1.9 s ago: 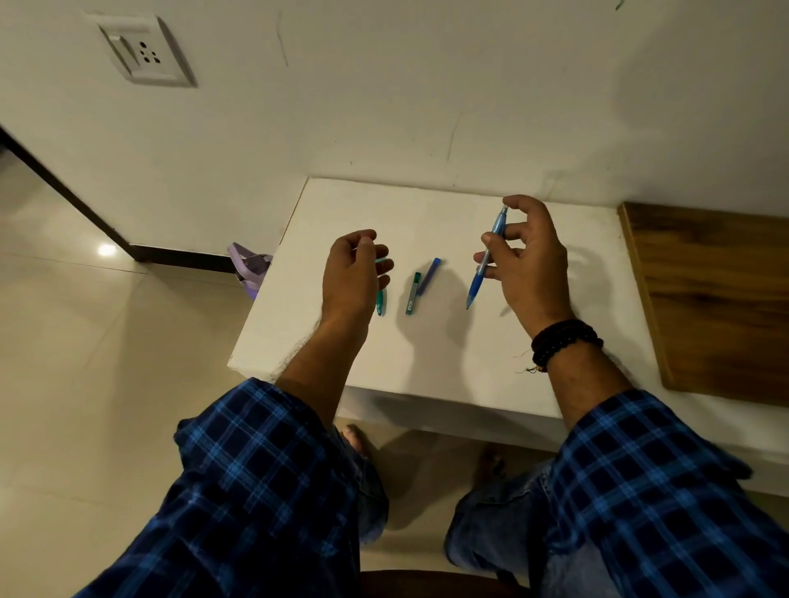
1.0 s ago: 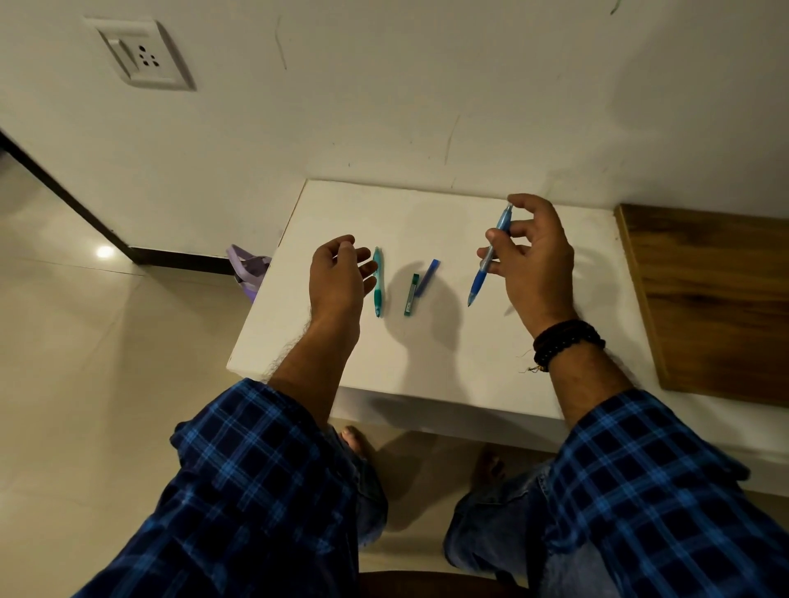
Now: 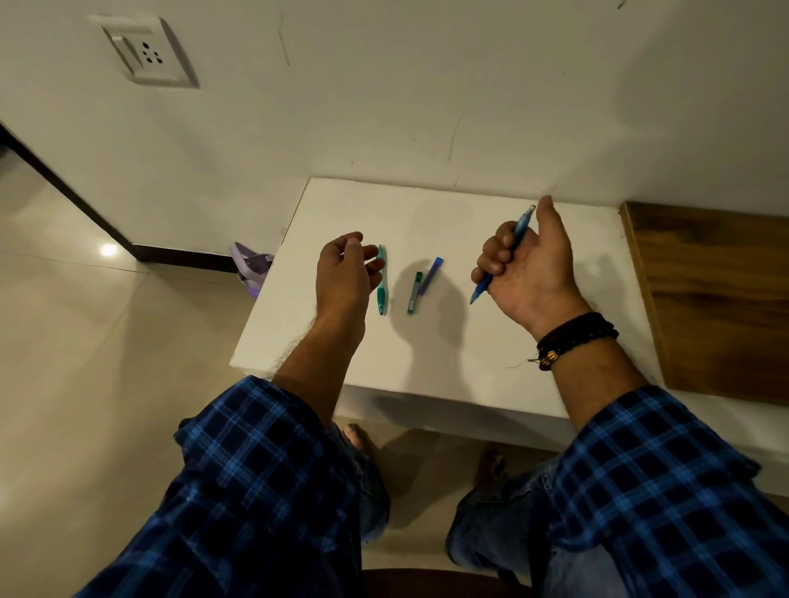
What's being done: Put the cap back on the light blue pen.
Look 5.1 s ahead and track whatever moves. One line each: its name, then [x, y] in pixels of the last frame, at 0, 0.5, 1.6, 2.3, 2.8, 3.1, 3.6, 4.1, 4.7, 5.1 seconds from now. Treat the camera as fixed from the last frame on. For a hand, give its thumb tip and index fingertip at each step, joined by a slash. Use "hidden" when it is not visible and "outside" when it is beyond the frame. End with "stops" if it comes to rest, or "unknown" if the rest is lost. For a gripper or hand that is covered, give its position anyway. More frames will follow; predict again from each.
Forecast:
blue mechanical pencil: [503, 255] [503, 257] [511, 257] [511, 249] [511, 248] [508, 247] [504, 236] [514, 227] [485, 237] [482, 252]
small light blue cap: [533, 208] [534, 215] [545, 215] [550, 208] [549, 206] [548, 206] [542, 187] [548, 175] hidden hidden
left hand: [350, 241]/[358, 237] [350, 242]/[356, 237] [352, 243]/[362, 239] [467, 290]/[471, 296] [463, 288]/[468, 293] [463, 286]/[466, 294] [460, 286]/[463, 293] [462, 283]/[468, 288] [463, 278]/[466, 279] [473, 283]/[469, 285]
right hand: [539, 203]/[510, 245] [533, 209]/[522, 249] [545, 206]/[533, 246] [554, 201]/[529, 237] [552, 199]/[528, 236] [546, 200]/[529, 237] [546, 185]/[515, 227] [542, 190]/[516, 200] [513, 191]/[493, 190] [511, 194]/[500, 198]

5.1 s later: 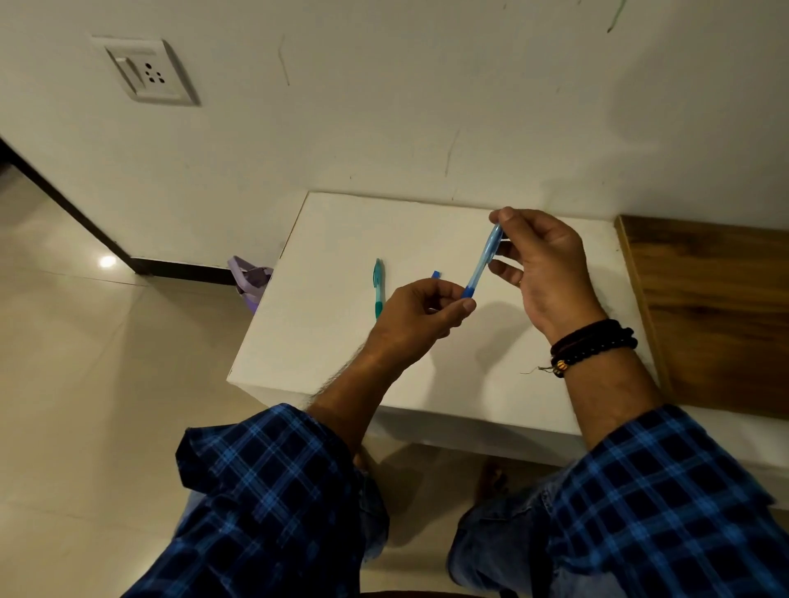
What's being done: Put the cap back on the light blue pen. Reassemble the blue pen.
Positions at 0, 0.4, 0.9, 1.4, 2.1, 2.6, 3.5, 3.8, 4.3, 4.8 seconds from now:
blue mechanical pencil: [480, 268] [474, 278] [437, 253] [431, 275] [395, 257] [415, 255] [411, 262] [401, 259] [377, 250] [388, 252]
tiny eraser plug: hidden [500, 235] [477, 218] hidden hidden hidden hidden hidden hidden hidden
left hand: [470, 298]/[466, 300] [458, 303]/[460, 302] [422, 276]/[420, 270] [417, 278]/[418, 266] [373, 248]/[387, 228] [387, 250]/[407, 234] [384, 243]/[383, 222] [370, 240]/[363, 223] [343, 237]/[335, 223] [350, 243]/[349, 233]
right hand: [507, 211]/[496, 215] [538, 210]/[523, 212] [458, 321]/[467, 324] [476, 261]/[462, 266] [432, 288]/[422, 284] [441, 270]/[426, 277] [441, 289]/[430, 294] [439, 292]/[431, 295] [448, 285]/[445, 284] [443, 271]/[438, 272]

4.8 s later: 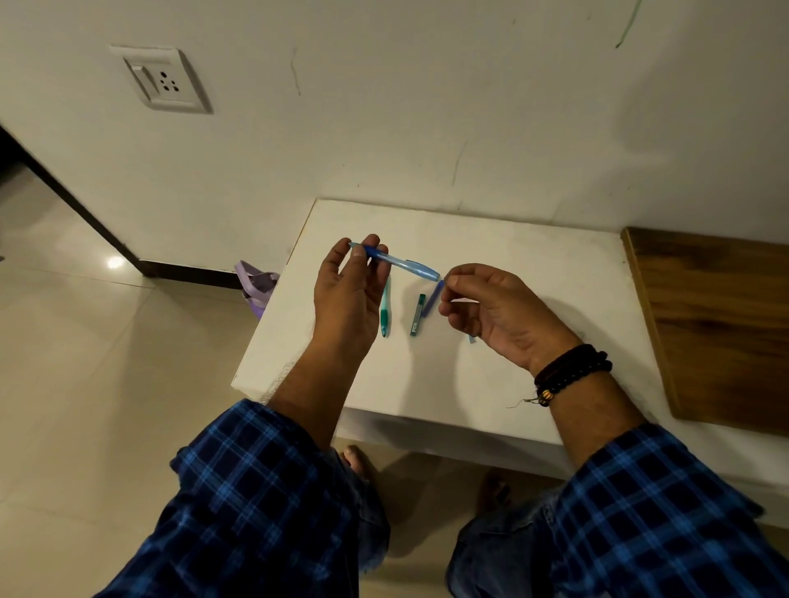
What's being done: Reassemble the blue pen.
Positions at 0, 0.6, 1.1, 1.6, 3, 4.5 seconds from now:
blue mechanical pencil: [394, 260] [412, 271] [404, 262] [424, 247] [389, 264] [437, 246]
left hand: [357, 251]/[356, 241] [406, 260]/[408, 244] [369, 251]/[373, 232] [382, 259]/[382, 242] [396, 269]/[400, 247] [427, 240]/[448, 231]
right hand: [449, 281]/[444, 281] [452, 327]/[457, 321] [439, 277]/[418, 279] [462, 254]/[455, 237] [455, 320]/[454, 316] [471, 225]/[468, 230]

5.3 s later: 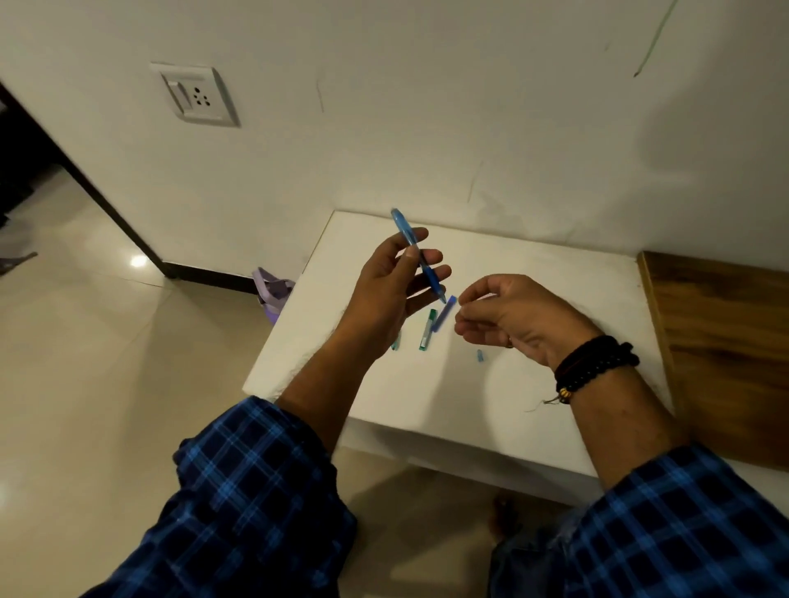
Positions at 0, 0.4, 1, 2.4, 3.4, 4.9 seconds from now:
blue mechanical pencil: [419, 254] [423, 252] [456, 286] [462, 288] [459, 285] [463, 272]
small light blue cap: [480, 356] [480, 356] [480, 356] [480, 356] [480, 356] [489, 221]
tiny eraser plug: hidden hidden [477, 239] [485, 260] hidden [480, 233]
left hand: [412, 247]/[426, 235] [422, 246]/[393, 197] [456, 284]/[469, 261] [456, 292]/[475, 272] [454, 288]/[470, 266] [461, 274]/[470, 247]
right hand: [460, 308]/[461, 306] [439, 317]/[434, 315] [487, 235]/[486, 230] [492, 251]/[487, 256] [482, 246]/[484, 255] [505, 219]/[497, 211]

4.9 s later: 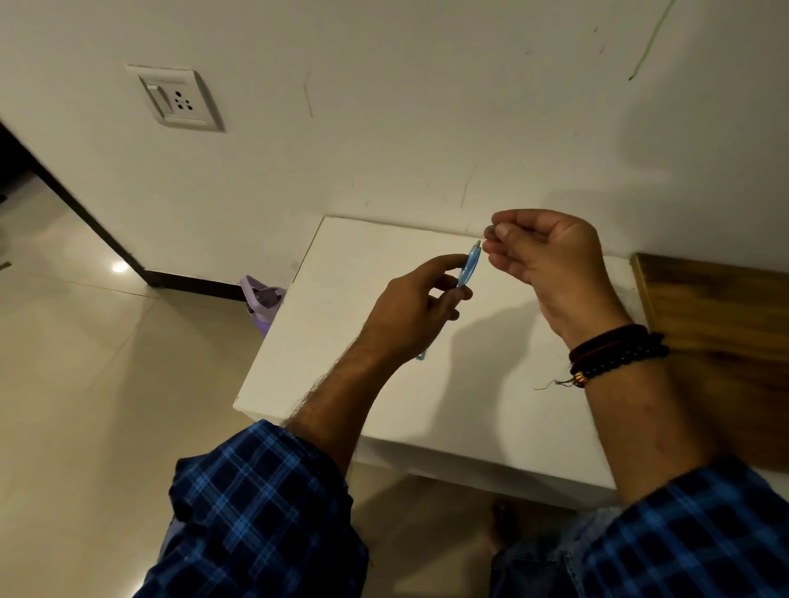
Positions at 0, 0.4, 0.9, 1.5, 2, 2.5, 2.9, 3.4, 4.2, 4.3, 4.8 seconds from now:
blue mechanical pencil: [461, 282] [462, 288] [463, 286] [460, 287] [461, 274] [461, 278] [468, 278] [503, 253] [490, 277] stops
small light blue cap: [489, 232] [488, 245] [486, 250] [485, 242] [484, 236] [480, 229] [475, 225] [531, 206] [507, 226] stops
left hand: [459, 285]/[467, 257] [458, 290]/[472, 264] [457, 290]/[473, 264] [453, 286]/[469, 274] [452, 278]/[468, 261] [455, 271]/[478, 259] [462, 270]/[471, 268] [459, 280]/[488, 281] [474, 294]/[492, 301] [476, 292]/[495, 297] [478, 286]/[496, 291]
right hand: [503, 228]/[495, 220] [504, 239]/[490, 233] [500, 243]/[484, 239] [497, 264]/[492, 264] [474, 259]/[478, 273] [487, 240]/[481, 215] [461, 246]/[470, 213] [514, 223]/[529, 196] [497, 239]/[504, 217] [499, 237]/[507, 214] [501, 231]/[504, 211]

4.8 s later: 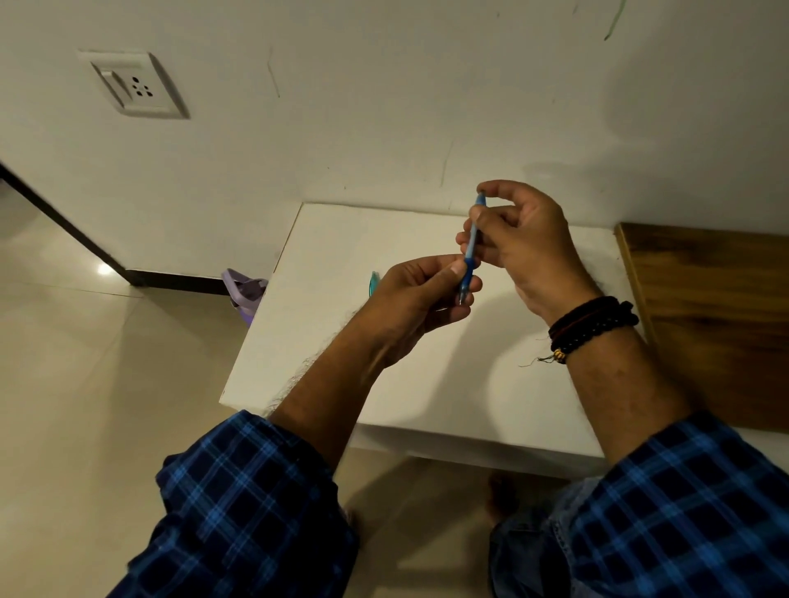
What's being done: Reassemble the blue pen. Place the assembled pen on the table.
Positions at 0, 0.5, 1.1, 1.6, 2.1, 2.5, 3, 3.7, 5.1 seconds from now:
blue mechanical pencil: [471, 249] [512, 215] [482, 218] [447, 224] [446, 249] [447, 253] [446, 262] [446, 273] [416, 268]
small light blue cap: [481, 195] [552, 166] hidden hidden hidden hidden hidden hidden [414, 324]
left hand: [458, 264]/[477, 269] [451, 270]/[474, 262] [460, 251]/[456, 230] [413, 233]/[420, 220] [441, 245]/[462, 234] [441, 250]/[461, 239] [444, 257]/[461, 249] [446, 267]/[468, 258] [411, 236]/[431, 234]
right hand: [478, 206]/[481, 186] [537, 174]/[551, 160] [505, 195]/[507, 189] [478, 210]/[484, 218] [482, 208]/[468, 205] [484, 217]/[471, 219] [483, 231]/[476, 235] [484, 248]/[481, 252] [406, 334]/[411, 273]

